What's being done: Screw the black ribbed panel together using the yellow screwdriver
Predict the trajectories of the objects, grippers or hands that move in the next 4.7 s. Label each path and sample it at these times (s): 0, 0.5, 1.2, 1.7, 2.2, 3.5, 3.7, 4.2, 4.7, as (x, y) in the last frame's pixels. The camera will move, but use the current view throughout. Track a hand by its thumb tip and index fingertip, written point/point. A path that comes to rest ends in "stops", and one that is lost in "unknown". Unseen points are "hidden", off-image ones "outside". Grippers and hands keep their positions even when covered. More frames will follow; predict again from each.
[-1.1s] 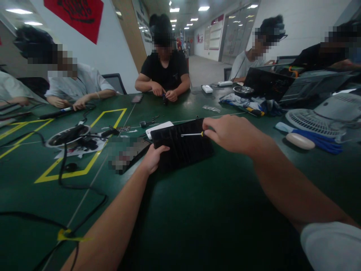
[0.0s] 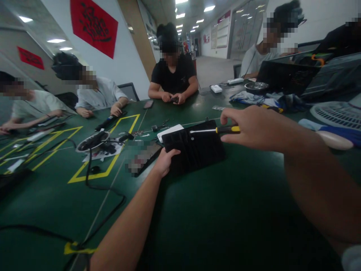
right hand: (223, 134)/(224, 127) (226, 134)/(227, 130) (226, 133)/(221, 129) (224, 133)/(219, 129) (223, 134)/(218, 130) (218, 133)/(218, 133) stops

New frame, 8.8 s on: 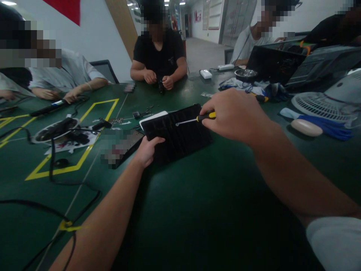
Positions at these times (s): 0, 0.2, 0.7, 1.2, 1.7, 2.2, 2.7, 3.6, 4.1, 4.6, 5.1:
right hand: (204, 118)/(201, 114) (204, 118)/(204, 114) (204, 116)/(206, 117) (202, 119)/(202, 122) (202, 119)/(201, 121) (201, 118)/(199, 123) (206, 123)/(201, 121) (200, 121)/(203, 124) (199, 122)/(207, 127) (203, 120)/(205, 118) (201, 119)/(205, 119)

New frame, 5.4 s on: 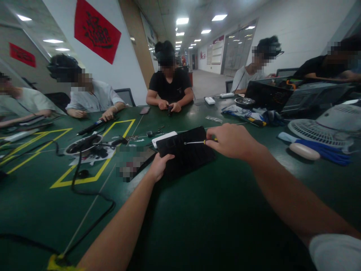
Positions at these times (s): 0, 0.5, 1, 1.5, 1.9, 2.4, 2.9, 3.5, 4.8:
yellow and black screwdriver: (205, 142) (209, 138) (215, 120) (225, 141) (226, 139) (234, 139) (235, 139) (232, 139) (233, 143)
right hand: (207, 141)/(210, 141) (211, 136)/(213, 137) (216, 130)/(220, 126) (223, 146)/(225, 146) (223, 144)/(225, 144) (228, 146)/(231, 145) (229, 146)/(232, 145) (226, 146)/(229, 147) (225, 149)/(228, 149)

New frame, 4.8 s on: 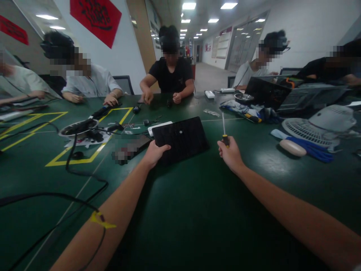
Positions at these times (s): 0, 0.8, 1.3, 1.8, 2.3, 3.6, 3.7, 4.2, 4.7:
yellow and black screwdriver: (225, 135) (205, 129) (204, 124) (202, 120) (206, 124) (200, 125) stops
right hand: (217, 140)/(220, 141) (205, 136)/(206, 133) (206, 128)/(209, 127) (203, 123)/(203, 120) (215, 127)/(210, 122) (209, 126)/(203, 124) (209, 126)/(203, 124) (207, 127)/(201, 125) (206, 127)/(200, 124)

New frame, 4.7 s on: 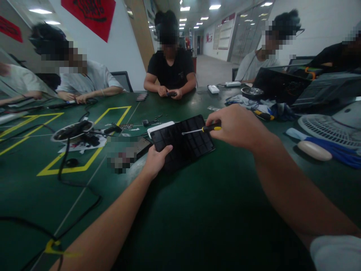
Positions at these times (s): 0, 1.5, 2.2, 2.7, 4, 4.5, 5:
black tablet-like panel: (183, 142) (183, 141) (180, 140) (180, 140) (176, 139) stops
yellow and black screwdriver: (203, 129) (201, 136) (202, 126) (201, 127) (196, 128) stops
right hand: (214, 130)/(207, 127) (207, 136)/(205, 131) (208, 128)/(205, 125) (207, 128)/(205, 126) (201, 130)/(199, 130) (200, 132)/(197, 131) (202, 129)/(198, 128)

